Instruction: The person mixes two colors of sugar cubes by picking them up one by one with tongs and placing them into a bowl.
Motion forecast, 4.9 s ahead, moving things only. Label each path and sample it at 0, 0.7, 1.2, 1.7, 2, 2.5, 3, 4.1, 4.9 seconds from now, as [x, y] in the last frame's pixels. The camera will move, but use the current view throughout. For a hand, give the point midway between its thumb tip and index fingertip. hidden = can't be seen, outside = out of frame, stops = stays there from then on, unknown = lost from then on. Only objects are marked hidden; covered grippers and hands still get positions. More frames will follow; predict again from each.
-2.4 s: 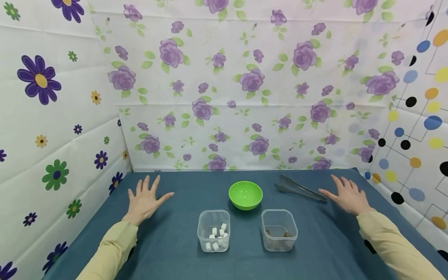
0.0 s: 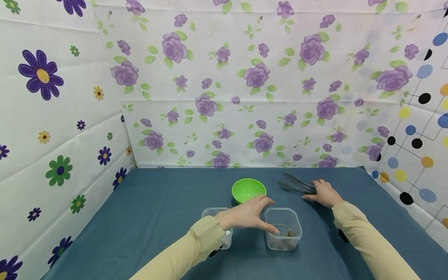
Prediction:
metal tongs: [302, 186] [302, 185] [303, 177] [297, 173] [296, 175] [297, 186] [295, 207] [293, 218] [292, 220]
right hand: [303, 189] [304, 190] [304, 180] [297, 177] [296, 178] [299, 187] [300, 206] [300, 216] [300, 217]

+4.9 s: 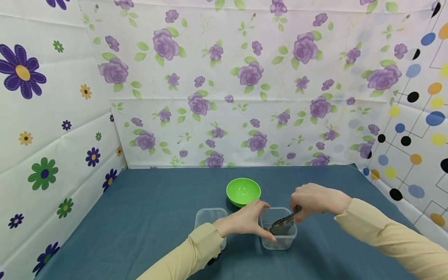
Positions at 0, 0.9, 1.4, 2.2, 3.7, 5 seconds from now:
metal tongs: [287, 219] [291, 209] [292, 194] [270, 182] [268, 181] [290, 204]
brown sugar cube: hidden [278, 221] [273, 202] [253, 187] [244, 201] [244, 201]
right hand: [295, 216] [299, 208] [298, 195] [273, 182] [271, 183] [299, 202]

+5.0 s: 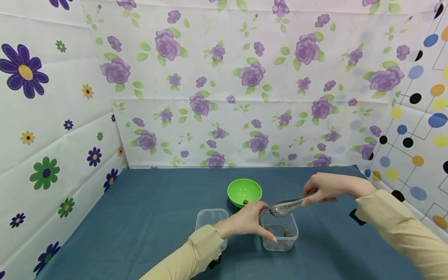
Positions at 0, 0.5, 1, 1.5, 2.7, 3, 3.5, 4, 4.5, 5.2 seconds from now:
metal tongs: [292, 205] [289, 214] [286, 218] [285, 219] [284, 218] [283, 217] [283, 219] [284, 214] [289, 211] [293, 196]
brown sugar cube: hidden hidden hidden hidden hidden hidden hidden [272, 223] [272, 219] [273, 202]
right hand: [300, 203] [295, 213] [293, 216] [291, 218] [291, 216] [291, 215] [290, 217] [292, 214] [296, 211] [301, 195]

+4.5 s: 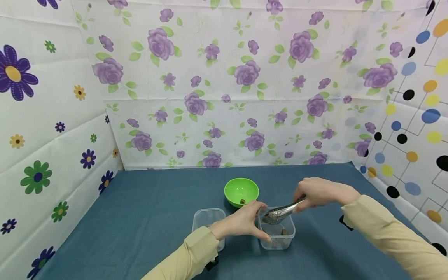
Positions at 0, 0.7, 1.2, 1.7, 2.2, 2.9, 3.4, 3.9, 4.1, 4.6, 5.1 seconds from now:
metal tongs: [285, 210] [289, 195] [274, 183] [258, 187] [257, 186] [272, 183] [287, 195] [283, 213] [282, 215] stops
brown sugar cube: [269, 219] [269, 201] [255, 186] [242, 191] [237, 198] stops
right hand: [292, 210] [297, 194] [280, 183] [264, 188] [260, 188] [277, 183] [292, 193] [291, 211] [288, 213] stops

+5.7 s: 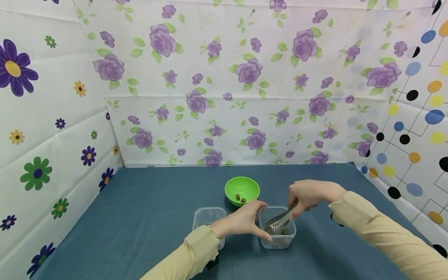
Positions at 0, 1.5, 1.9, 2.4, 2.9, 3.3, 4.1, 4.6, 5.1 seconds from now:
metal tongs: [282, 218] [291, 201] [280, 183] [261, 184] [257, 186] [257, 183] [280, 186] [288, 207] [283, 218]
brown sugar cube: [269, 230] [271, 209] [260, 189] [245, 189] [242, 193] [246, 199] stops
right hand: [287, 216] [297, 197] [285, 182] [265, 184] [262, 188] [261, 184] [286, 187] [295, 204] [289, 214]

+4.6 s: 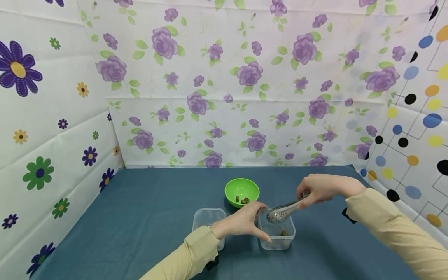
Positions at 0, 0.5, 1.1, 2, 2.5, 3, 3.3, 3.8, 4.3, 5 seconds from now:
metal tongs: [288, 208] [283, 219] [280, 220] [279, 218] [283, 215] [289, 209] [291, 203] [289, 189] [271, 183] [263, 187]
brown sugar cube: hidden hidden hidden [267, 228] [268, 224] [270, 219] [270, 211] [268, 195] [253, 189] [249, 197]
right hand: [295, 206] [289, 215] [284, 218] [286, 216] [292, 213] [297, 209] [296, 203] [293, 187] [276, 184] [268, 188]

